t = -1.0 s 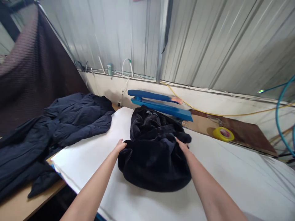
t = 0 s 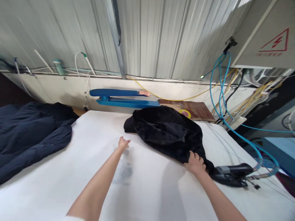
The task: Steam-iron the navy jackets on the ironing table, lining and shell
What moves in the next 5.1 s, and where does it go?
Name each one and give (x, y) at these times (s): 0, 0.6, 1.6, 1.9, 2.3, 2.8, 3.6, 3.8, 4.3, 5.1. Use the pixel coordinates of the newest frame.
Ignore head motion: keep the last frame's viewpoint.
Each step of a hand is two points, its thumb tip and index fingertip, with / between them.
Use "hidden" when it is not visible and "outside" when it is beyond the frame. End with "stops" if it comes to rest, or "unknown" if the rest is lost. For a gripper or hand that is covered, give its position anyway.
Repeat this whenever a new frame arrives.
navy jacket with black fleece lining: (168, 134) (170, 131) (164, 146) (152, 149) (150, 151) (155, 156) (155, 156) (157, 157) stops
black steam iron with blue hoses: (230, 176) (230, 176) (230, 176) (230, 176) (230, 176) (230, 176) (230, 176) (230, 176) (236, 185) (224, 208)
left hand: (130, 138)/(122, 135) (135, 131)/(133, 130) (124, 144)/(123, 144) (100, 150)/(98, 149) (134, 180)/(138, 173) (164, 198)/(171, 195) (211, 214)/(212, 199) (209, 210)/(213, 200) (197, 200)/(201, 196) (153, 185)/(154, 183)
right hand: (185, 162)/(188, 152) (203, 148)/(198, 146) (177, 178)/(178, 168) (176, 178)/(176, 168) (208, 180)/(213, 182) (214, 185)/(216, 191) (219, 197)/(217, 196) (227, 188)/(226, 185) (224, 171)/(227, 169) (217, 204)/(219, 195)

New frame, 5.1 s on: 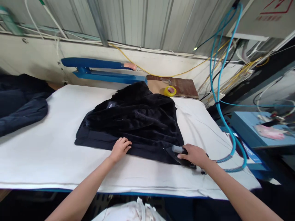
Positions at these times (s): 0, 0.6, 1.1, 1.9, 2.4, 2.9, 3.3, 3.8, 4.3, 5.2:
navy jacket with black fleece lining: (134, 125) (134, 125) (134, 125) (129, 120) (124, 119) (117, 122) (115, 118) (110, 116) (110, 116) (131, 118)
black steam iron with blue hoses: (183, 157) (172, 156) (144, 152) (106, 142) (92, 137) (82, 131) (78, 134) (72, 127) (73, 130) (86, 134)
left hand: (131, 145)/(132, 144) (115, 144)/(117, 137) (108, 141)/(111, 134) (85, 119)/(84, 113) (85, 114)/(85, 112) (79, 132)/(80, 136) (77, 133)/(78, 138) (65, 134)/(65, 136) (26, 128)/(26, 131) (86, 110)/(86, 112)
right hand: (179, 155)/(183, 150) (166, 153)/(169, 146) (137, 149)/(144, 142) (100, 139)/(111, 134) (89, 132)/(100, 129) (81, 120)/(95, 119) (77, 124)/(91, 124) (69, 120)/(84, 119) (73, 120)/(89, 120) (90, 126)/(102, 127)

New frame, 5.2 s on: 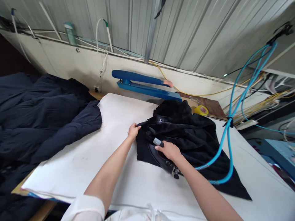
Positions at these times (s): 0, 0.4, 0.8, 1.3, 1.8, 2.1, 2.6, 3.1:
navy jacket with black fleece lining: (184, 140) (181, 142) (181, 142) (181, 142) (184, 147) (192, 142) (190, 138) (198, 126)
black steam iron with blue hoses: (164, 157) (161, 151) (207, 177) (262, 196) (267, 180) (270, 172) stops
left hand: (140, 127)/(138, 127) (133, 124)/(134, 123) (150, 131)/(152, 131) (182, 145)/(183, 145) (188, 164)/(188, 157) (198, 153)/(197, 152) (191, 156)/(185, 145) (178, 117)/(175, 116)
right hand: (156, 147)/(162, 147) (152, 144)/(157, 142) (195, 170)/(196, 164) (250, 191)/(246, 185) unknown

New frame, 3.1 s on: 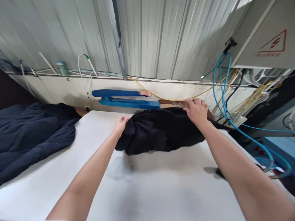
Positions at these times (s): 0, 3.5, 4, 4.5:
navy jacket with black fleece lining: (162, 130) (148, 146) (146, 141) (157, 155)
left hand: (130, 123)/(130, 123) (121, 132)/(120, 126) (118, 125)/(118, 123) (124, 154)/(126, 154)
right hand: (185, 112)/(184, 108) (172, 121)/(172, 120) (168, 114)/(169, 110) (201, 130)/(200, 129)

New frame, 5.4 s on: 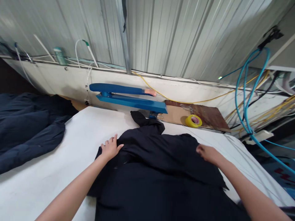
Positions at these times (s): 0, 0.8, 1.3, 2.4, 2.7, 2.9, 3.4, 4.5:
navy jacket with black fleece lining: (159, 175) (155, 164) (152, 158) (154, 183) (156, 180) (157, 180) (165, 181) (161, 178)
left hand: (122, 144)/(117, 136) (137, 152)/(139, 139) (136, 155)/(139, 144) (117, 171)/(116, 169) (127, 168)/(131, 158) (136, 172)/(140, 160) (142, 172)/(145, 163) (130, 153)/(129, 149)
right hand: (198, 150)/(198, 151) (162, 139)/(168, 136) (145, 123)/(148, 117) (169, 175)/(170, 162) (191, 158)/(186, 153) (205, 162)/(203, 163) (217, 157)/(215, 156) (198, 153)/(195, 153)

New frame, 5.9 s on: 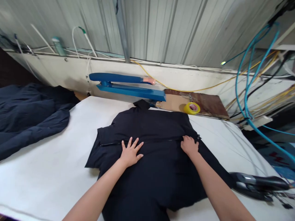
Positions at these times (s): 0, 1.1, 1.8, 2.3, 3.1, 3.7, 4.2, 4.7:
black steam iron with blue hoses: (256, 186) (256, 186) (256, 186) (220, 161) (181, 134) (188, 129) (173, 118) (159, 134)
left hand: (142, 154)/(143, 142) (169, 170)/(167, 148) unknown
right hand: (182, 140)/(182, 136) (188, 144)/(198, 138) (215, 161)/(213, 152) unknown

